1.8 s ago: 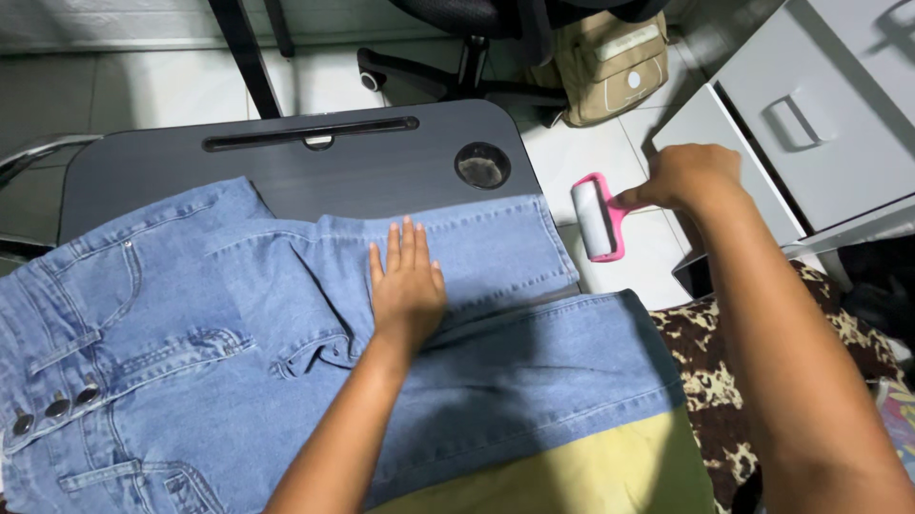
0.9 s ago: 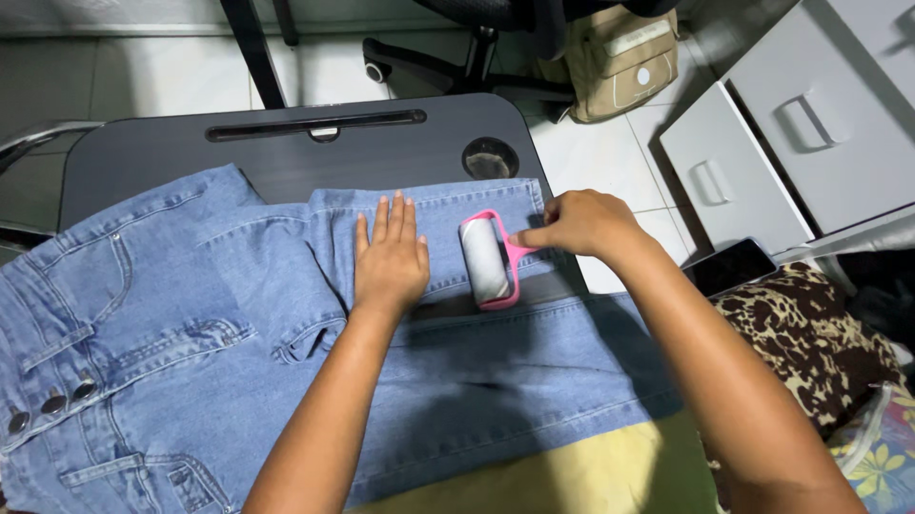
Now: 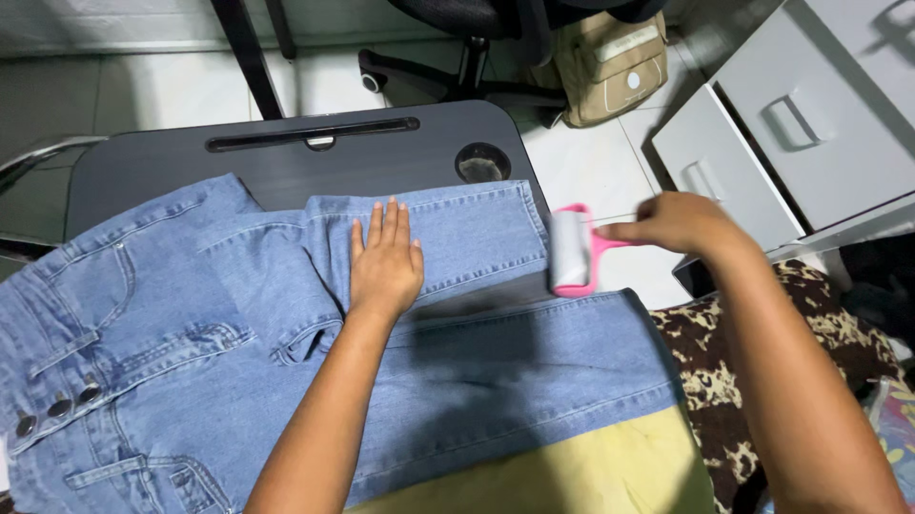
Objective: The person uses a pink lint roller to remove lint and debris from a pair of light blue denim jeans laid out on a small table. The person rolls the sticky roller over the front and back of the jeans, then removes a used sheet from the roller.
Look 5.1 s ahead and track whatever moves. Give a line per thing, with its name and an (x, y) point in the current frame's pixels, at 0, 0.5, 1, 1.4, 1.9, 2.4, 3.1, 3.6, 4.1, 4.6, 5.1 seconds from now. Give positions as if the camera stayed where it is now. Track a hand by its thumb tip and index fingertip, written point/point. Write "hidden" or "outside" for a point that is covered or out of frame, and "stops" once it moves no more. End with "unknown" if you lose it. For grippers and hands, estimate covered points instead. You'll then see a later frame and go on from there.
pink lint roller: (580, 248) (562, 280) (539, 211) (539, 219) (621, 250) (284, 231) (560, 118) (431, 239) (402, 163) (459, 318) (465, 122)
light blue denim jeans: (293, 357) (293, 357) (293, 357) (293, 357) (293, 357) (313, 345) (357, 321) (353, 322) (366, 315) (376, 385) (324, 280)
left hand: (415, 243)/(399, 206) (500, 227)/(489, 188) (498, 233)/(483, 194) (490, 235)/(474, 197) (377, 255)/(375, 227) (39, 340)/outside (113, 242)/(61, 226) (309, 280)/(284, 243) (205, 228)/(175, 200) (205, 411)/(185, 370) (113, 222)/(89, 197)
right hand: (606, 240)/(643, 236) (598, 317)/(612, 288) (558, 248)/(560, 217) (558, 256)/(561, 226) (599, 306)/(608, 281) (340, 253)/(335, 228) (591, 160)/(601, 141) (463, 267)/(468, 238) (438, 185)/(442, 170) (512, 342)/(500, 307) (531, 168)/(536, 126)

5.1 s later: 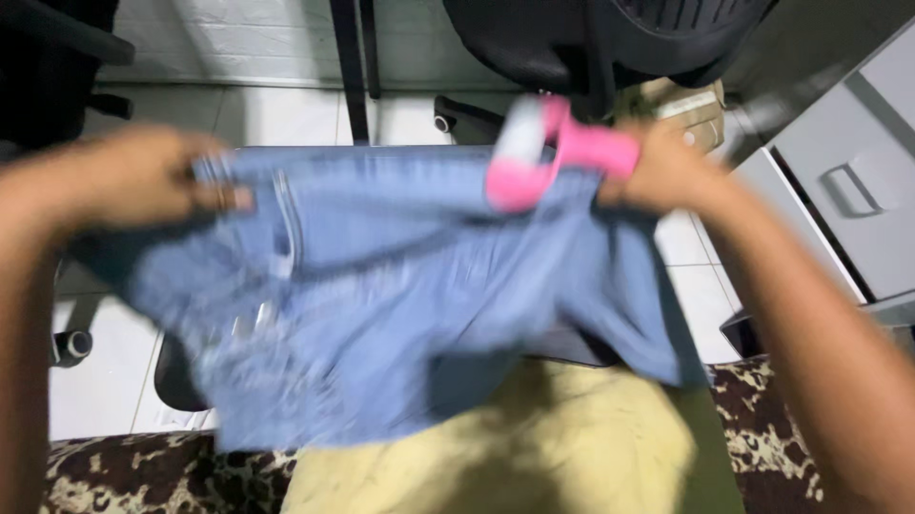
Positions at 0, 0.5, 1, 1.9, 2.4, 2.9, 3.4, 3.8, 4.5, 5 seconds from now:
pink lint roller: (543, 151) (547, 269) (554, 191) (450, 241) (451, 243) (454, 243) (459, 239) stops
light blue denim jeans: (400, 278) (399, 254) (415, 268) (416, 228) stops
left hand: (245, 206)/(228, 185) (278, 355)/(297, 322) (370, 268)/(345, 230) (444, 232)/(425, 212) (428, 231)/(427, 207) (436, 222)/(433, 202) (452, 223)/(441, 211) (461, 220)/(443, 214) stops
right hand: (602, 199)/(611, 161) (593, 279)/(595, 245) (580, 228)/(588, 214) (463, 278)/(485, 273) stops

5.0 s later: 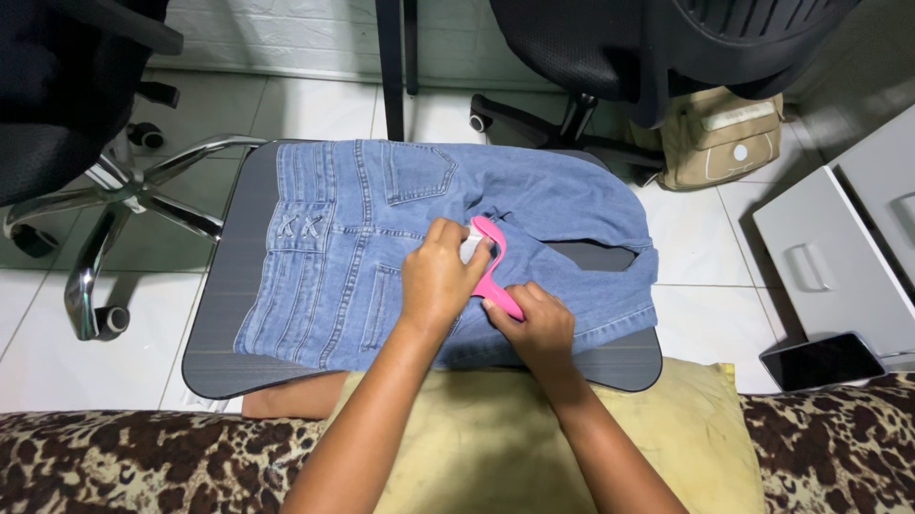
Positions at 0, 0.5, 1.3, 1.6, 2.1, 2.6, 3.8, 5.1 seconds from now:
left hand: (487, 242)/(465, 238) (474, 238)/(465, 235) (475, 239)/(469, 235) (445, 231)/(441, 229) (474, 238)/(460, 213) (477, 243)/(465, 229) (466, 236)/(463, 223) (455, 239)/(456, 229)

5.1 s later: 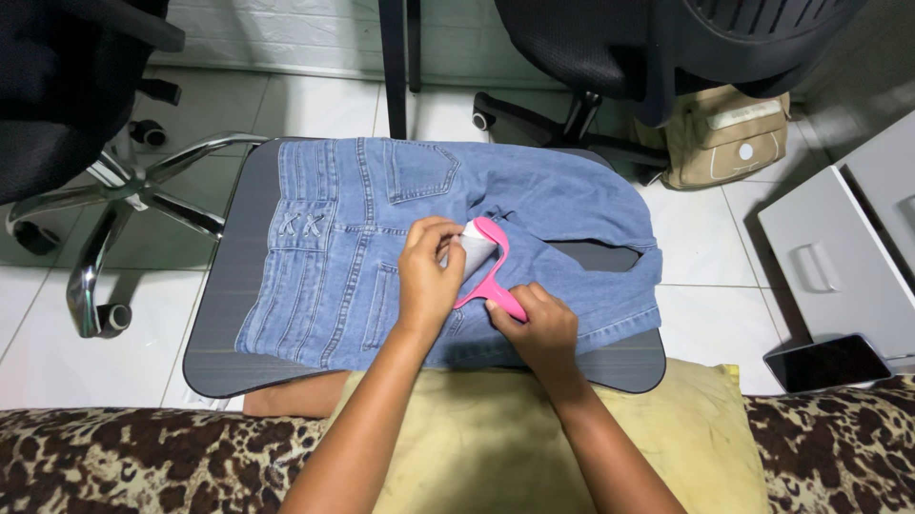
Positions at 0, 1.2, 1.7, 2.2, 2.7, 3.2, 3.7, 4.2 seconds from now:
left hand: (457, 238)/(458, 229) (464, 235)/(461, 236) (455, 236)/(452, 237) (471, 244)/(464, 237) (454, 243)/(456, 243) (473, 250)/(463, 237) (463, 237)/(462, 230) (462, 244)/(461, 243)

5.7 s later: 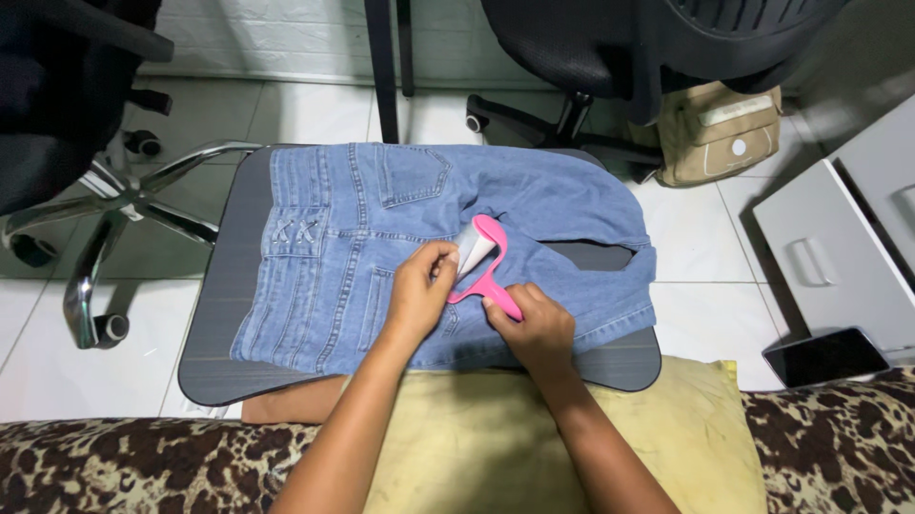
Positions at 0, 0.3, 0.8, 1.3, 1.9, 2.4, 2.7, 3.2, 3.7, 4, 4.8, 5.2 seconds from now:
left hand: (455, 257)/(455, 251) (454, 251)/(453, 241) (463, 253)/(459, 238) (450, 249)/(451, 245) (453, 254)/(453, 247) (473, 261)/(463, 248) (455, 252)/(456, 245) (452, 249)/(451, 240) (459, 250)/(456, 239) (456, 250)/(453, 246) (457, 256)/(455, 245) (461, 256)/(457, 248)

